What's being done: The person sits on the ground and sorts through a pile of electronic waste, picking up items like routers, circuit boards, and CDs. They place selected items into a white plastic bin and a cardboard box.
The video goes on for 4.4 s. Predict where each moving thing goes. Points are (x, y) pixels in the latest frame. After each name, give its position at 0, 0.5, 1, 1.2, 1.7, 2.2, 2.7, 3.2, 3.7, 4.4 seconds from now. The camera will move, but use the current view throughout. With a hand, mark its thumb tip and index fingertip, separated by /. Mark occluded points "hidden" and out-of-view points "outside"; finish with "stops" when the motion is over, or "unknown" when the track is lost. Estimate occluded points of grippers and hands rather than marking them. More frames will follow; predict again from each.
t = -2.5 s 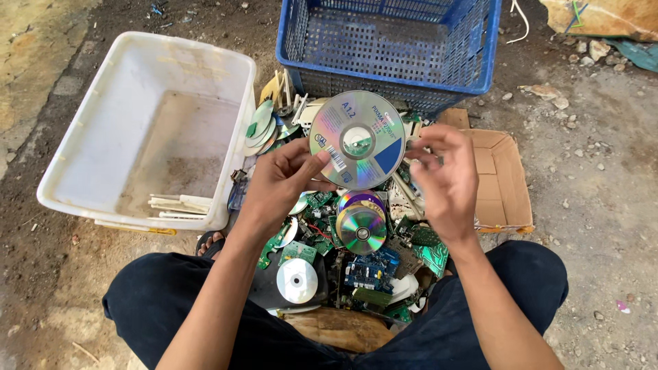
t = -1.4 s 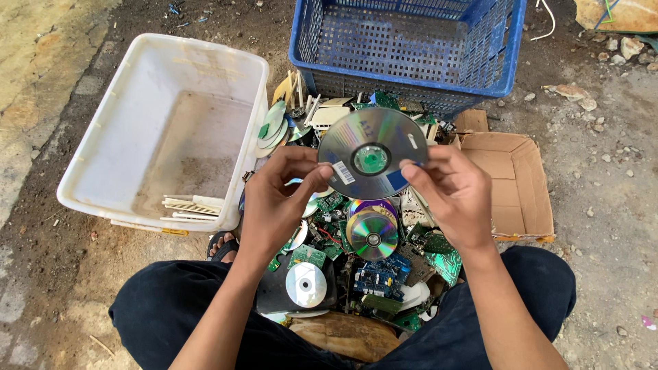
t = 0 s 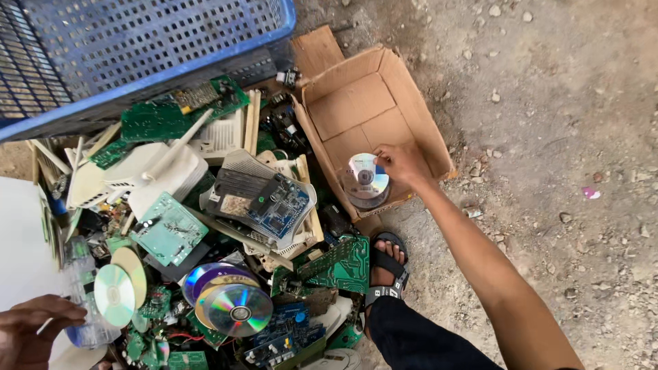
white CD-R with orange logo: (239, 310) (239, 310) (239, 310) (238, 295) (232, 295) outside outside outside outside (242, 218)
left hand: (13, 331)/(44, 315) outside/(7, 338) outside outside outside outside outside outside outside outside
right hand: (371, 161)/(373, 159) (360, 168)/(354, 140) (246, 302)/(239, 274) (244, 301)/(240, 249) (238, 280)/(245, 270) outside outside outside outside (299, 169)/(288, 142)

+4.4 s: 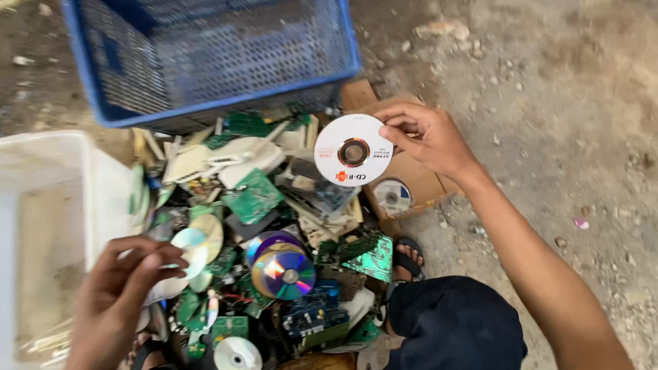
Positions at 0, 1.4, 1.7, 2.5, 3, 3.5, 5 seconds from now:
white CD-R with orange logo: (353, 150) (392, 202) stops
baseball-print CD: (289, 274) (289, 274) (289, 274) (291, 284) (284, 290) (225, 292) outside
left hand: (155, 262)/(162, 253) (137, 253)/(141, 239) (87, 287)/(94, 269) (55, 312)/(79, 301) (94, 295)/(104, 281) (107, 269)/(114, 254) (81, 318)/(55, 266)
right hand: (383, 132)/(375, 119) (324, 187)/(312, 175) (292, 262)/(283, 245) (299, 273)/(294, 243) (293, 269)/(296, 261) (248, 250)/(257, 242) (215, 249)/(221, 210)

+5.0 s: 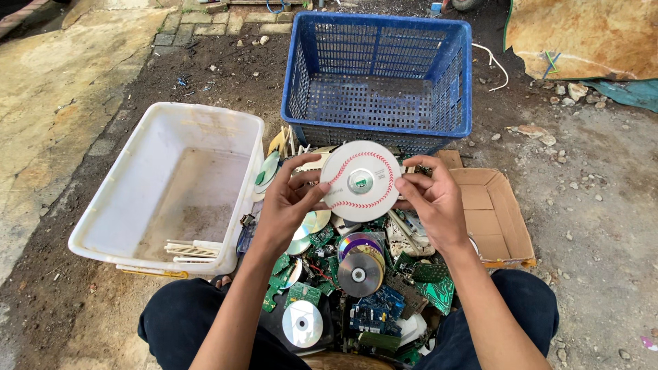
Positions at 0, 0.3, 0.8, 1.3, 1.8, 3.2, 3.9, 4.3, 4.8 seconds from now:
baseball-print CD: (360, 181) (356, 187) (435, 162) (478, 224) (467, 237) (462, 240) stops
pink Minnie Mouse CD: (359, 274) (359, 274) (359, 274) (359, 274) (359, 274) (358, 269) (358, 189) (353, 178) (354, 173)
left hand: (327, 186)/(320, 157) (334, 197)/(333, 175) (358, 211)/(362, 191) (372, 217)/(376, 214) (371, 216)/(374, 215) (317, 184)/(321, 182) (340, 190)/(338, 182) (327, 182)/(328, 173) (324, 177)/(324, 169)
right hand: (399, 182)/(405, 164) (394, 184)/(397, 167) (457, 153)/(454, 132) (481, 227)/(478, 220) (463, 249)/(463, 236) (353, 269)/(358, 255) (378, 178)/(380, 169) (382, 177)/(380, 173) (389, 179)/(384, 173)

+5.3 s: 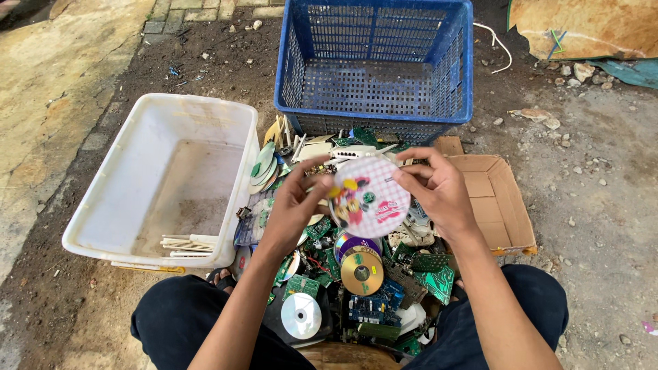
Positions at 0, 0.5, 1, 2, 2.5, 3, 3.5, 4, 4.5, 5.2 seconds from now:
pink Minnie Mouse CD: (368, 196) (357, 168) (361, 184) (461, 230) stops
gold CD with yellow sticker: (362, 272) (362, 272) (362, 272) (362, 272) (362, 272) (362, 272) (358, 274) (355, 265) (358, 186) (351, 169)
left hand: (327, 183)/(330, 160) (341, 193)/(328, 185) (339, 185)/(338, 170) (367, 197)/(368, 197) (372, 191)/(373, 193) (337, 168)/(338, 167) (315, 165)/(319, 162) (312, 166)/(316, 164) (349, 181)/(347, 174) (328, 178)/(323, 171)
right hand: (394, 176)/(400, 156) (380, 181)/(383, 160) (388, 171)/(386, 157) (475, 230)/(474, 221) (473, 218)/(479, 203) (396, 239)/(396, 232) (355, 279)/(358, 249) (358, 254)/(363, 254) (386, 171)/(381, 170) (376, 189)/(373, 182)

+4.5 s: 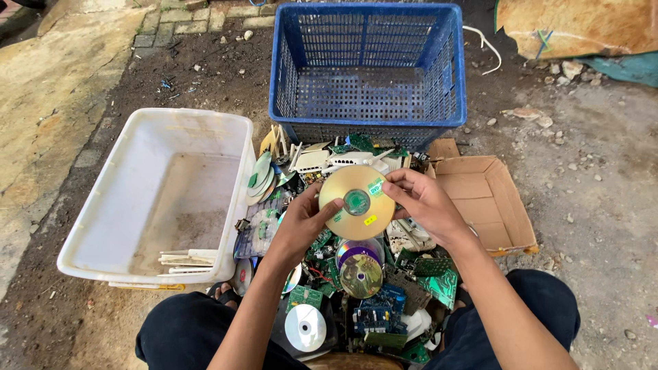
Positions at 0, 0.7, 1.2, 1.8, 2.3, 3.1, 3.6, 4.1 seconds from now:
gold CD with yellow sticker: (357, 202) (349, 186) (362, 195) (375, 188) (478, 204) (462, 236) stops
blue circuit board with black connectors: (427, 205) (427, 205) (427, 205) (427, 205) (427, 205) (427, 205) (427, 207) (407, 182)
left hand: (347, 198)/(345, 190) (327, 196)/(320, 188) (357, 214)/(353, 196) (354, 212)/(348, 214) (355, 210)/(355, 213) (365, 204)/(368, 209) (346, 208)/(347, 211) (343, 192)/(344, 185)
right hand: (384, 185)/(379, 184) (375, 205)/(372, 196) (390, 179)/(386, 171) (404, 184)/(399, 162) (492, 204)/(494, 189) (463, 221)/(473, 206) (430, 211)/(432, 188) (418, 183)/(423, 159)

